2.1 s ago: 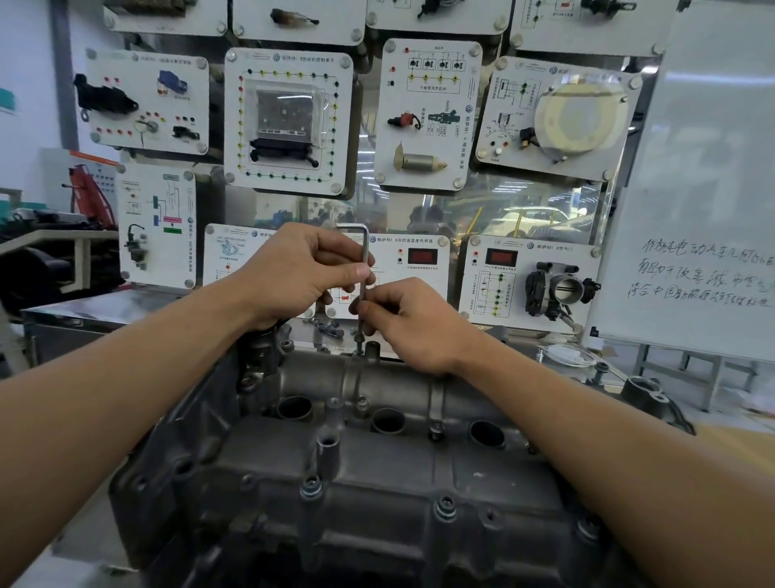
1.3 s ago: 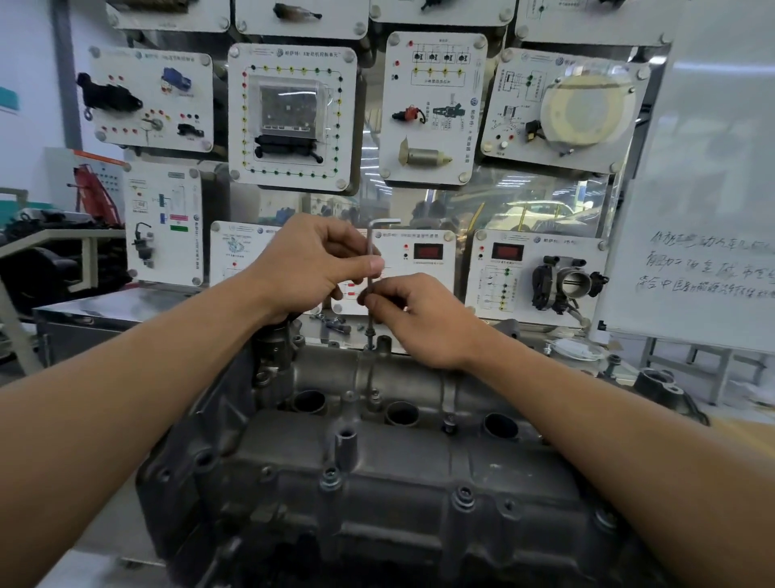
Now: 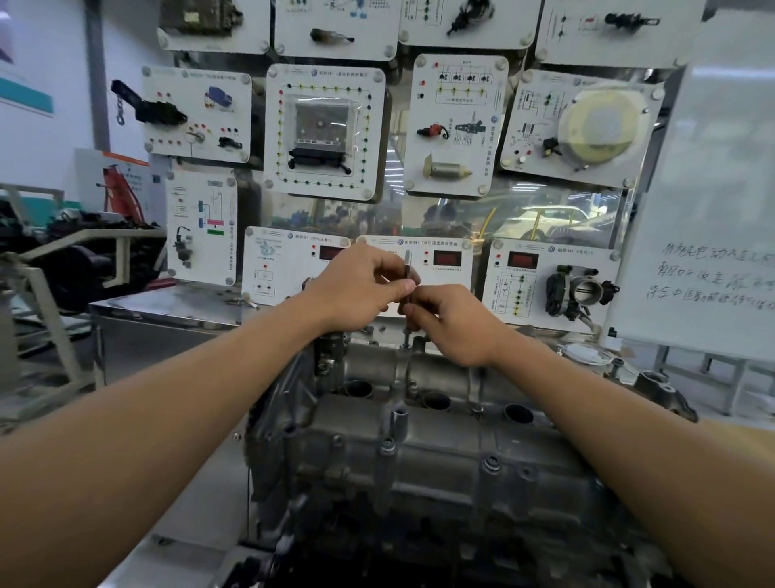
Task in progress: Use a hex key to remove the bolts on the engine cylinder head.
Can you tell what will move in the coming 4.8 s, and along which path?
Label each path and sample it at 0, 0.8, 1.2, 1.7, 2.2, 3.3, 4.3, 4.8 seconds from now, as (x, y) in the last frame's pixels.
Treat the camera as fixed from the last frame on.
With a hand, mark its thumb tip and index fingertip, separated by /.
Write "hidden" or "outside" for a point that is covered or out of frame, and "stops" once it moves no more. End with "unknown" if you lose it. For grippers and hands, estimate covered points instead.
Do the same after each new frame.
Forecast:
silver L-shaped hex key: (407, 295) (409, 322) (398, 358) (392, 366) (392, 364) (392, 361) (392, 365) (402, 359)
left hand: (409, 281)/(418, 284) (416, 313)/(418, 315) (407, 354)/(408, 356) (406, 369)/(393, 369) (408, 359)/(422, 343) (397, 352)/(426, 339) (404, 355)/(418, 340) (408, 360)/(432, 333)
right hand: (407, 304)/(409, 317) (393, 344)/(416, 381) (385, 386)/(398, 414) (380, 404)/(389, 422) (379, 406)/(389, 419) (390, 396)/(376, 405) (389, 387)/(380, 404) (382, 386)/(387, 412)

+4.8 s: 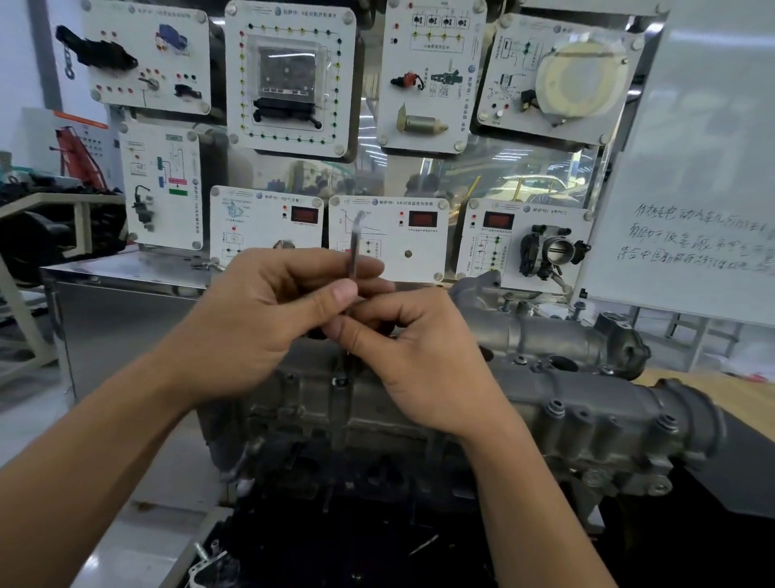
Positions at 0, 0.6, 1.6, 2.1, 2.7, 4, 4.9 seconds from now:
silver L-shaped hex key: (351, 289) (346, 282) (346, 288) (342, 291) (342, 292) (344, 281) (335, 279)
left hand: (355, 287)/(383, 261) (382, 294)/(339, 284) (357, 284)/(360, 277) (351, 283)/(363, 275) (346, 271)/(374, 255) (356, 287)/(344, 270) (359, 280)/(344, 274)

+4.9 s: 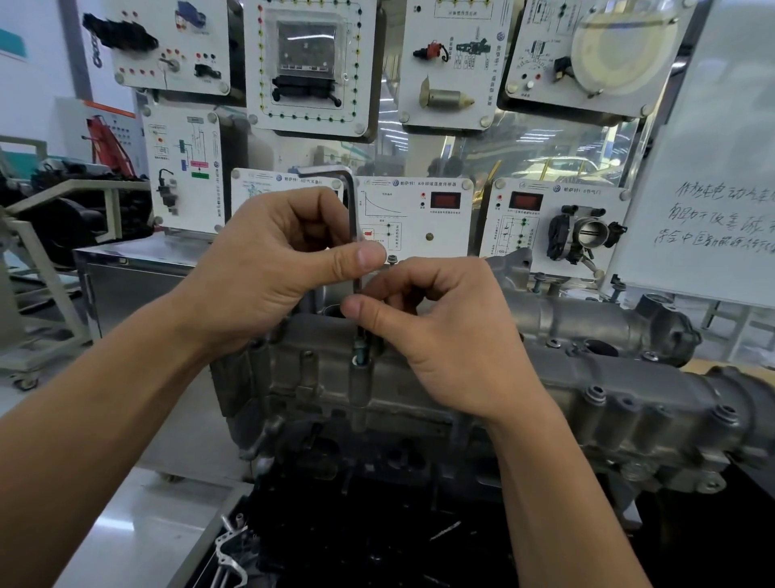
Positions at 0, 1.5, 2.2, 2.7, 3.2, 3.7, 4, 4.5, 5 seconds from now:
silver L-shaped hex key: (356, 251) (361, 244) (358, 248) (441, 236) (497, 291) (507, 289) (505, 290) (498, 283) (499, 281)
steel socket-head bolt: (360, 358) (359, 355) (359, 351) (376, 333) hidden hidden hidden (363, 361) (363, 361)
left hand: (382, 251)/(366, 246) (380, 261)/(358, 244) (378, 247)/(349, 234) (380, 350)/(391, 307) (498, 248)/(533, 229) (508, 257)/(542, 244) (509, 267)/(542, 258) (533, 278)/(510, 270) (515, 269)/(544, 255)
right hand: (344, 304)/(362, 317) (343, 304)/(361, 313) (343, 283)/(351, 296) (431, 244)/(407, 267) (483, 306)/(473, 336) (498, 301)/(482, 334) (490, 303)/(479, 336) (466, 321)/(482, 330) (484, 310)/(476, 342)

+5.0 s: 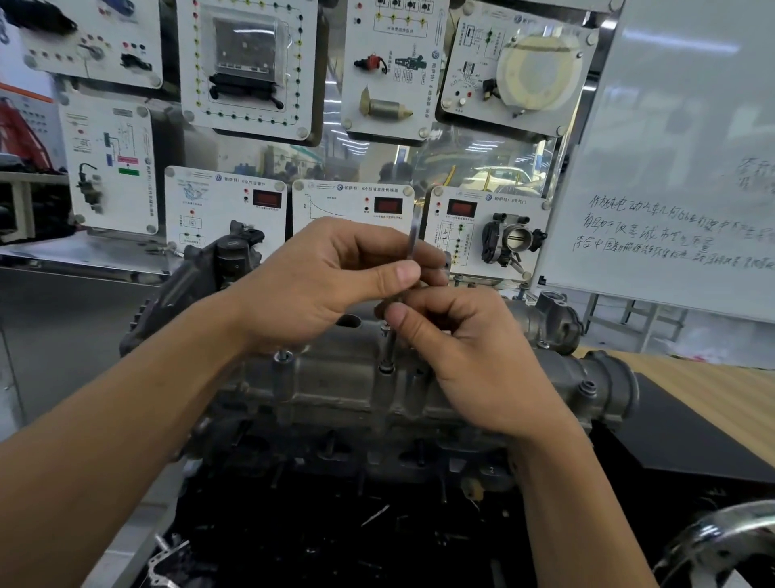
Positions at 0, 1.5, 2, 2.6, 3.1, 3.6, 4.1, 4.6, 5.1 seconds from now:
left hand: (413, 269)/(440, 257) (424, 283)/(401, 269) (408, 267)/(437, 249) (408, 262)/(415, 257) (424, 278)/(418, 261) (412, 266)/(432, 248) (438, 279)/(401, 269) (414, 272)/(425, 264) (415, 258)/(432, 249)
right hand: (391, 306)/(387, 334) (379, 314)/(392, 326) (393, 307)/(402, 346) (379, 306)/(398, 332) (377, 307)/(385, 323) (394, 299)/(381, 317) (376, 311)/(389, 326) (388, 304)/(383, 321) (390, 303)/(394, 338)

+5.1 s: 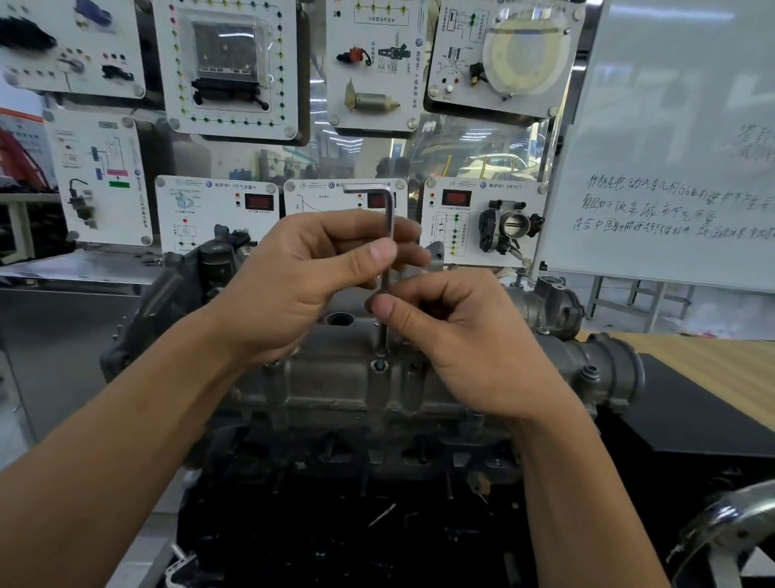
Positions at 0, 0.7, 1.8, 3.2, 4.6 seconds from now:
silver L-shaped hex key: (386, 263) (385, 258) (389, 249) (392, 264) (517, 280)
left hand: (398, 249)/(416, 238) (404, 254)/(410, 234) (411, 261)/(397, 247) (419, 259)/(413, 241) (518, 269)/(553, 259)
right hand: (377, 298)/(384, 334) (373, 295)/(384, 325) (373, 291)/(376, 325) (364, 300)/(383, 334) (496, 307)/(483, 336)

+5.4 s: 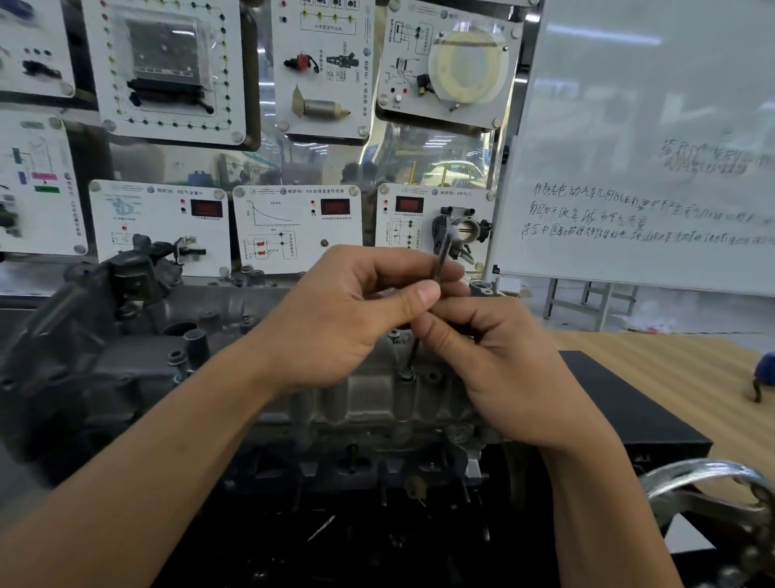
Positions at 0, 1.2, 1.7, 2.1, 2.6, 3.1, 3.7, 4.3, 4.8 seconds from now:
silver L-shaped hex key: (432, 289) (419, 282) (424, 283) (421, 281) (413, 281) (407, 276) (422, 276) (426, 277) (415, 271)
left hand: (434, 289)/(459, 268) (431, 288)/(422, 274) (424, 279)/(451, 250) (429, 287)/(429, 266) (420, 269)/(438, 242) (433, 278)/(415, 268) (431, 284)/(427, 269) (426, 278)/(432, 258) (419, 266)/(434, 235)
right hand: (412, 313)/(400, 344) (396, 314)/(401, 322) (416, 306)/(394, 320) (392, 316)/(406, 330) (411, 307)/(390, 321) (394, 309)/(403, 331) (389, 308)/(409, 331) (409, 305)/(415, 344) (408, 303)/(389, 317)

